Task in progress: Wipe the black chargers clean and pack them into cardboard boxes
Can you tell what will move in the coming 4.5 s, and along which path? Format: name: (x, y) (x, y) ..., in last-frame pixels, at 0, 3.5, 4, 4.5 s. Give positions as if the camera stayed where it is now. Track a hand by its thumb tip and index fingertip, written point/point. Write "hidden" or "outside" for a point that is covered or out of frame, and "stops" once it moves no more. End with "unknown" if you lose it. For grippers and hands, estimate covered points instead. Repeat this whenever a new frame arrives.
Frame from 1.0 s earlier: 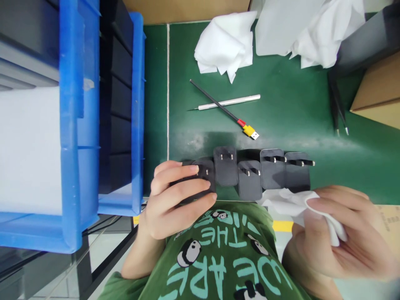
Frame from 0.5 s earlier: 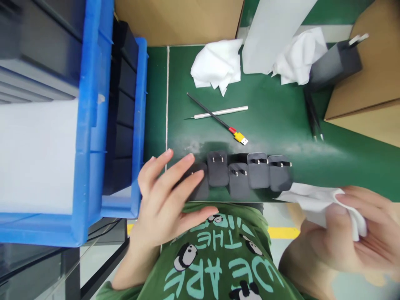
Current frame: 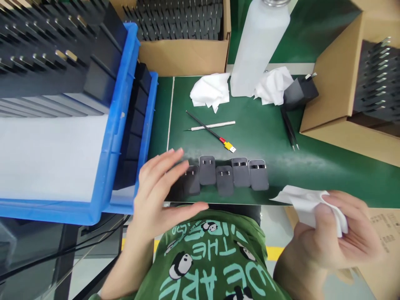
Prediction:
white wiping cloth: (310, 206) (206, 164) stops
bunch of black chargers: (191, 178) hidden hidden outside
left hand: (205, 202)/(191, 172) (228, 155)/(207, 109) (246, 195)/(235, 131) (254, 185)/(256, 157)

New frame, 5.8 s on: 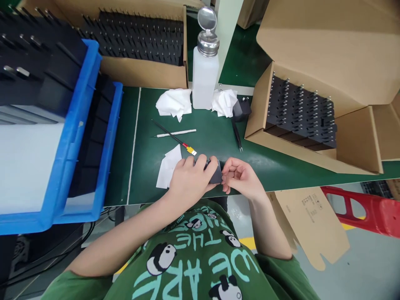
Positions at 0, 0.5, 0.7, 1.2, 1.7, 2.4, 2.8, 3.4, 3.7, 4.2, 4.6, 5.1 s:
bunch of black chargers: (208, 171) (209, 171) (209, 172) (209, 171) (208, 171) (209, 170) (209, 170) (209, 171) (208, 170) (207, 180) (137, 198) (152, 203)
left hand: (213, 181)/(211, 161) (214, 179)/(212, 161) (214, 179)/(212, 161) (215, 178)/(211, 161) (215, 178)/(211, 161) (215, 178)/(212, 160) (215, 178)/(212, 160) (214, 179)/(212, 160) (213, 178)/(211, 162) (219, 188)/(213, 168) (154, 196)/(136, 179) (165, 205)/(154, 187)
right hand: (221, 181)/(225, 175) (220, 181)/(226, 175) (220, 182)/(225, 175) (222, 183)/(226, 176) (222, 183)/(227, 176) (223, 184)/(227, 177) (221, 184)/(227, 177) (227, 188)/(230, 180) (219, 180)/(229, 173) (250, 163)/(251, 163) (222, 156)/(216, 153) (231, 132)/(234, 139)

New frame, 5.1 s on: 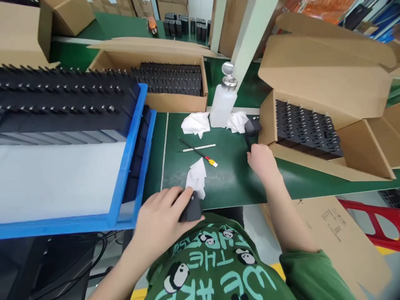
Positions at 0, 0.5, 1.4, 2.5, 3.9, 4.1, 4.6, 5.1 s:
bunch of black chargers: (187, 208) (198, 202) (199, 202) (198, 202) stops
black tweezers: (248, 144) (245, 208) (245, 214) (243, 214) (232, 165) (231, 156) stops
left hand: (198, 210)/(190, 193) (200, 206)/(200, 189) (197, 204)/(200, 190) (197, 201)/(199, 189) (204, 206)/(199, 188) stops
right hand: (246, 145)/(250, 151) (227, 215)/(227, 207) (220, 209)/(209, 205) (218, 212)/(211, 205) (230, 180)/(237, 172) (212, 199)/(215, 187) (207, 203)/(209, 191) (206, 207)/(208, 192)

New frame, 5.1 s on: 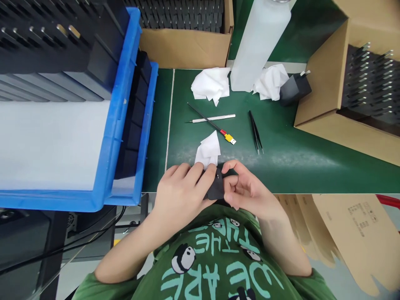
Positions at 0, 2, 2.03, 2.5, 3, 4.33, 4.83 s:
bunch of black chargers: (211, 182) (194, 159) (195, 163) (236, 174) (336, 125) outside hidden

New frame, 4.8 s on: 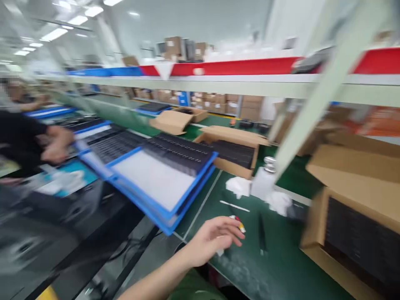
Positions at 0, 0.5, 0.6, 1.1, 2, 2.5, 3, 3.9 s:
white wiping cloth: (220, 251) (220, 251) (220, 251) (220, 251) (220, 251) (220, 251) (220, 251) (293, 286)
bunch of black chargers: hidden (164, 162) (164, 162) (163, 161) (180, 254) (216, 240) (212, 235) (211, 235)
bunch of black chargers: hidden (177, 168) (177, 168) (181, 167) (233, 220) (243, 266) (244, 256) (244, 258)
left hand: (230, 241)/(240, 228) (171, 173)/(172, 151) (174, 167)/(177, 152) (177, 169)/(179, 159) (187, 273)/(187, 240) (216, 266)/(222, 224) (215, 254)/(221, 228) (209, 253)/(212, 218)

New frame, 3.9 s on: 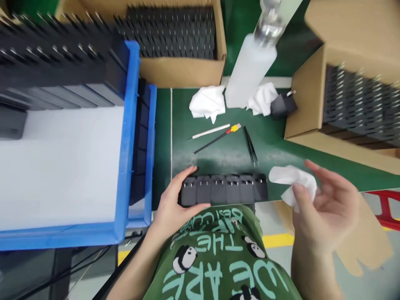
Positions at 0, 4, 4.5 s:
white wiping cloth: (294, 182) (373, 19) (257, 194)
left hand: (206, 204)/(193, 171) (200, 192)/(191, 169) (202, 199)/(191, 171)
right hand: (287, 185)/(315, 175) (357, 25)/(317, 39) (254, 211)/(245, 194)

